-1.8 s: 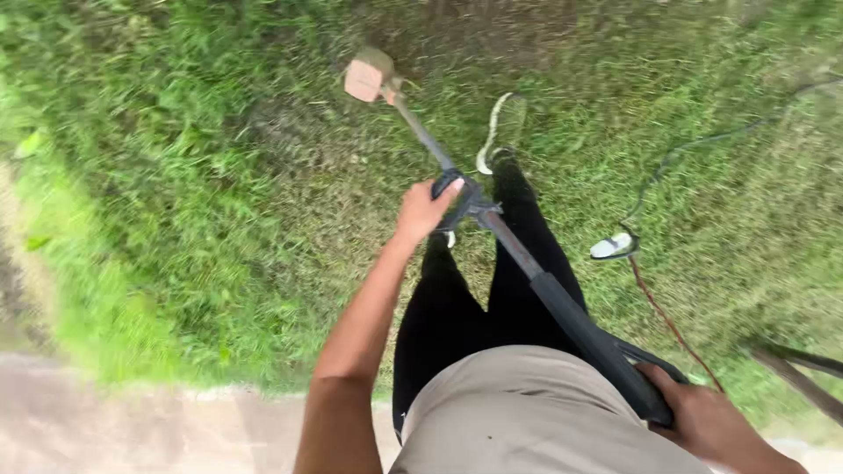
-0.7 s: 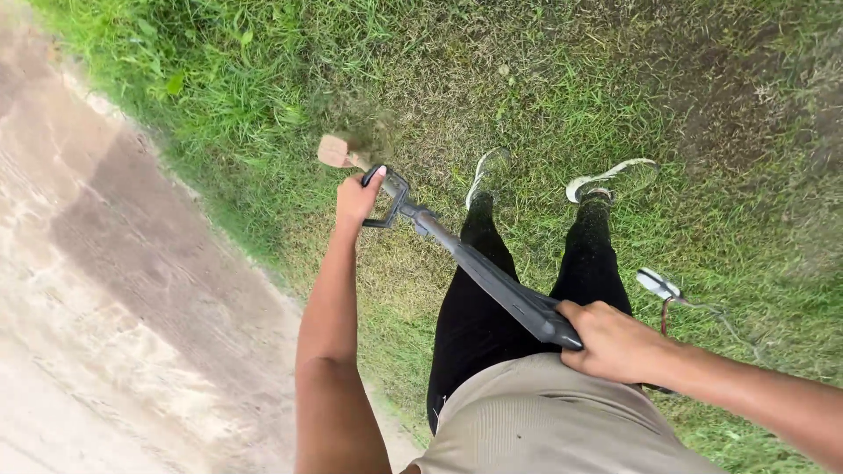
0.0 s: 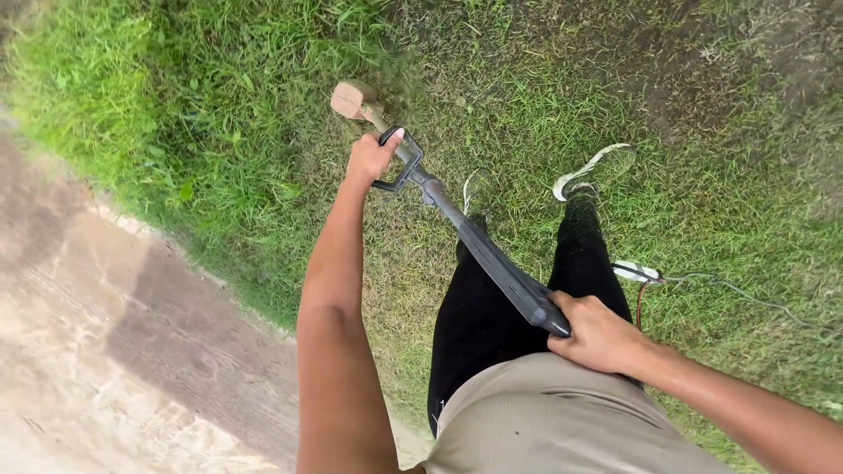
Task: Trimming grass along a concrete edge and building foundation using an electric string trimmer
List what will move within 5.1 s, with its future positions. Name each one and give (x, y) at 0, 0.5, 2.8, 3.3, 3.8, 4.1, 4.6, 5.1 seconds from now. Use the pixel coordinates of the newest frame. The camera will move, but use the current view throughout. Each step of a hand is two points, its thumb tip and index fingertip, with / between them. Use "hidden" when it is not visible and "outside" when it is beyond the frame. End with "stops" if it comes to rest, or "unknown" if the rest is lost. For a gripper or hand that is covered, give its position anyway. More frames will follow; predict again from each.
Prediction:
electric string trimmer: (437, 195) (513, 150) outside outside outside outside outside outside
left hand: (401, 137)/(394, 152) (491, 72)/(471, 87) outside outside outside outside outside outside
right hand: (556, 339)/(548, 310) (600, 330)/(591, 301) unknown

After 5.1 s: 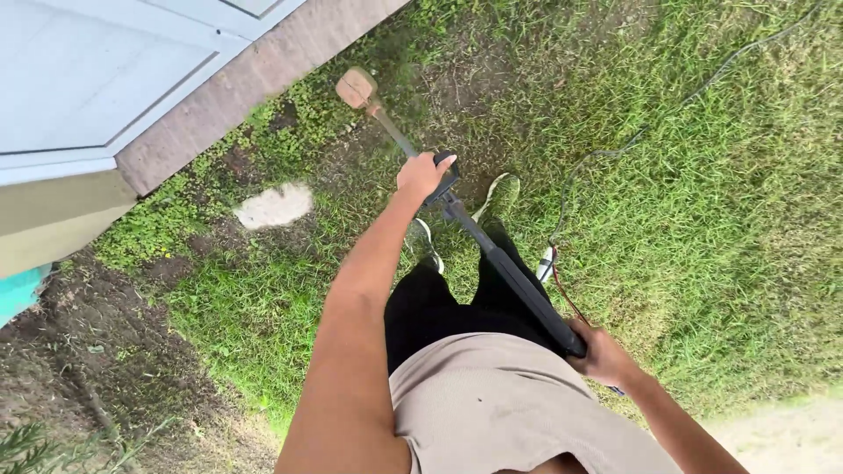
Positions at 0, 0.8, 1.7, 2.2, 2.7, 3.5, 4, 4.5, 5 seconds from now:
electric string trimmer: (461, 215) (572, 171) (646, 93) (609, 104) (641, 152) (577, 226) (484, 281) (418, 304) (328, 316)
left hand: (453, 157)/(436, 165) (616, 114)/(579, 121) (716, 42)/(680, 37) (677, 55)/(643, 50) (723, 104)/(675, 104) (621, 174)/(590, 176) (495, 234)/(480, 237) (392, 265)/(391, 267) (291, 286)/(307, 291)
right hand: (569, 360)/(559, 333) (603, 353)/(603, 330) (583, 266)/(589, 255) (570, 276)/(586, 250) (590, 324)/(605, 309) unknown

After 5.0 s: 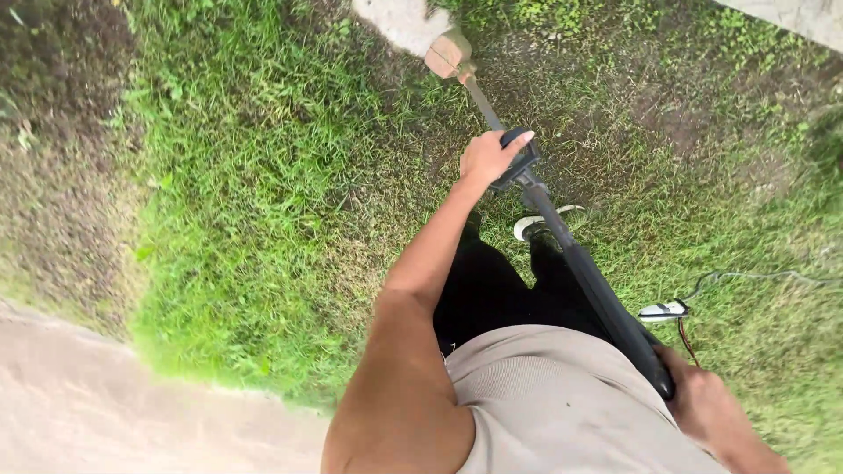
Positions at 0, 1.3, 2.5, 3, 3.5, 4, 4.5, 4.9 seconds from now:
electric string trimmer: (540, 200) (437, 198) (424, 80) (505, 71) (591, 116) (590, 95) (602, 94) (503, 10)
left hand: (529, 138)/(513, 153) (405, 153)/(405, 177) (394, 29)/(379, 56) (488, 16)/(469, 44) (609, 46)/(573, 74) (632, 24)/(594, 44) (637, 8)/(603, 32) outside
right hand: (669, 392)/(651, 354) (625, 285)/(610, 268) (582, 180)/(569, 151) (650, 224)/(639, 191) (742, 313)/(723, 278) (668, 311)/(665, 272) (675, 293)/(673, 269) (644, 204)/(645, 172)

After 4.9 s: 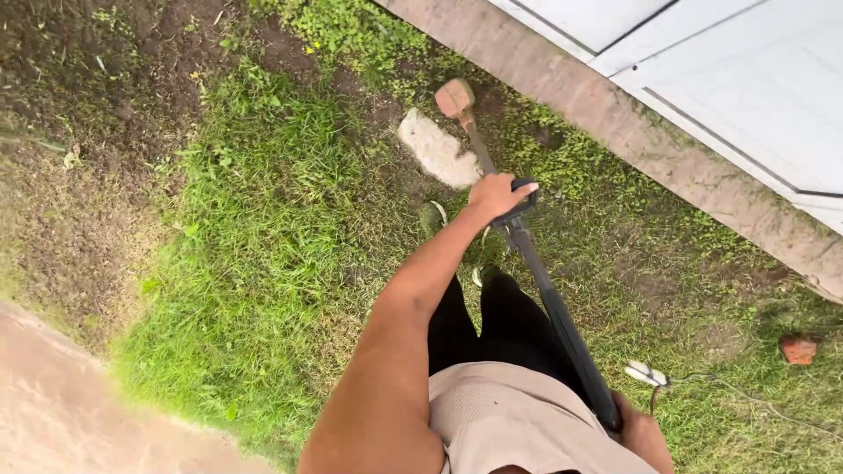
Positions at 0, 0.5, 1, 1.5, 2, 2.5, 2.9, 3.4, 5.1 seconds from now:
electric string trimmer: (522, 240) (427, 160) (369, 190) (354, 250) (313, 237) (312, 179) (327, 131) (389, 151) hidden
power cord with white connector: (645, 374) (645, 374) (645, 374) (645, 374) (645, 374) (645, 374) (645, 374) (645, 374) (427, 209)
left hand: (535, 184)/(512, 193) (411, 106)/(403, 124) (344, 156)/(346, 171) (331, 237)/(336, 249) (288, 211)/(296, 228) (280, 126)/(281, 144) (312, 74)/(305, 93) (378, 103)/(371, 114) unknown
right hand: (601, 423)/(606, 392) (528, 307)/(537, 274) (494, 294)/(493, 262) (484, 288)/(470, 264) (424, 284)/(424, 262) (419, 274)/(426, 250) (421, 245)/(420, 224) (477, 297)/(481, 271) (314, 167)/(345, 201)

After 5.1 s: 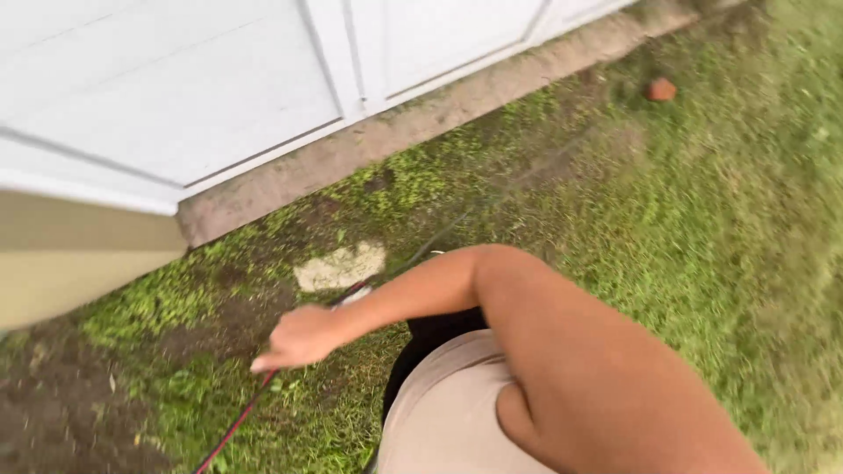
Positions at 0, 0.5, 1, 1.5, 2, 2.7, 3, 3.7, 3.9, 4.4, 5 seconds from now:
electric string trimmer: hidden (362, 381) (282, 394) (381, 430) (382, 430) (328, 451) (385, 463) outside outside (285, 446) (225, 400)
power cord with white connector: (353, 295) (308, 319) (263, 343) stops
right hand: (253, 366)/(300, 358) (261, 338)/(275, 355) (247, 239)/(230, 255) (332, 316)/(329, 321) (366, 312)/(357, 318) (314, 324)/(303, 329) (361, 344)/(353, 352) (395, 379)/(379, 380) (372, 366)/(364, 372) (331, 322)/(325, 326) (325, 305)/(318, 303)

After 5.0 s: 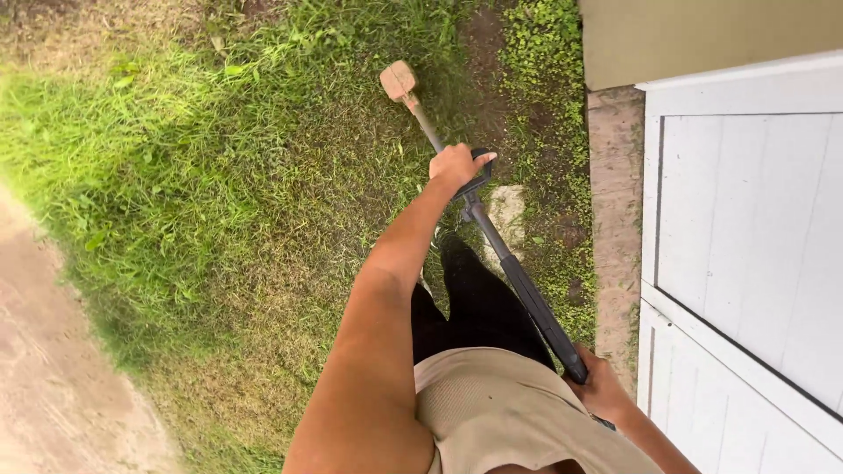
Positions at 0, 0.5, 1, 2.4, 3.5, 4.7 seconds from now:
electric string trimmer: (479, 215) (519, 222) (419, 290) (256, 360) (326, 250) (272, 250)
left hand: (495, 153)/(467, 165) (540, 162)/(507, 173) (424, 243)/(409, 252) (229, 326)/(237, 340) (314, 196)/(305, 205) (241, 200)/(246, 215)
right hand: (562, 378)/(563, 365) (587, 402)/(584, 384) (483, 462)/(490, 436) (368, 430)/(357, 404) (418, 378)/(419, 354) (390, 356)/(393, 346)

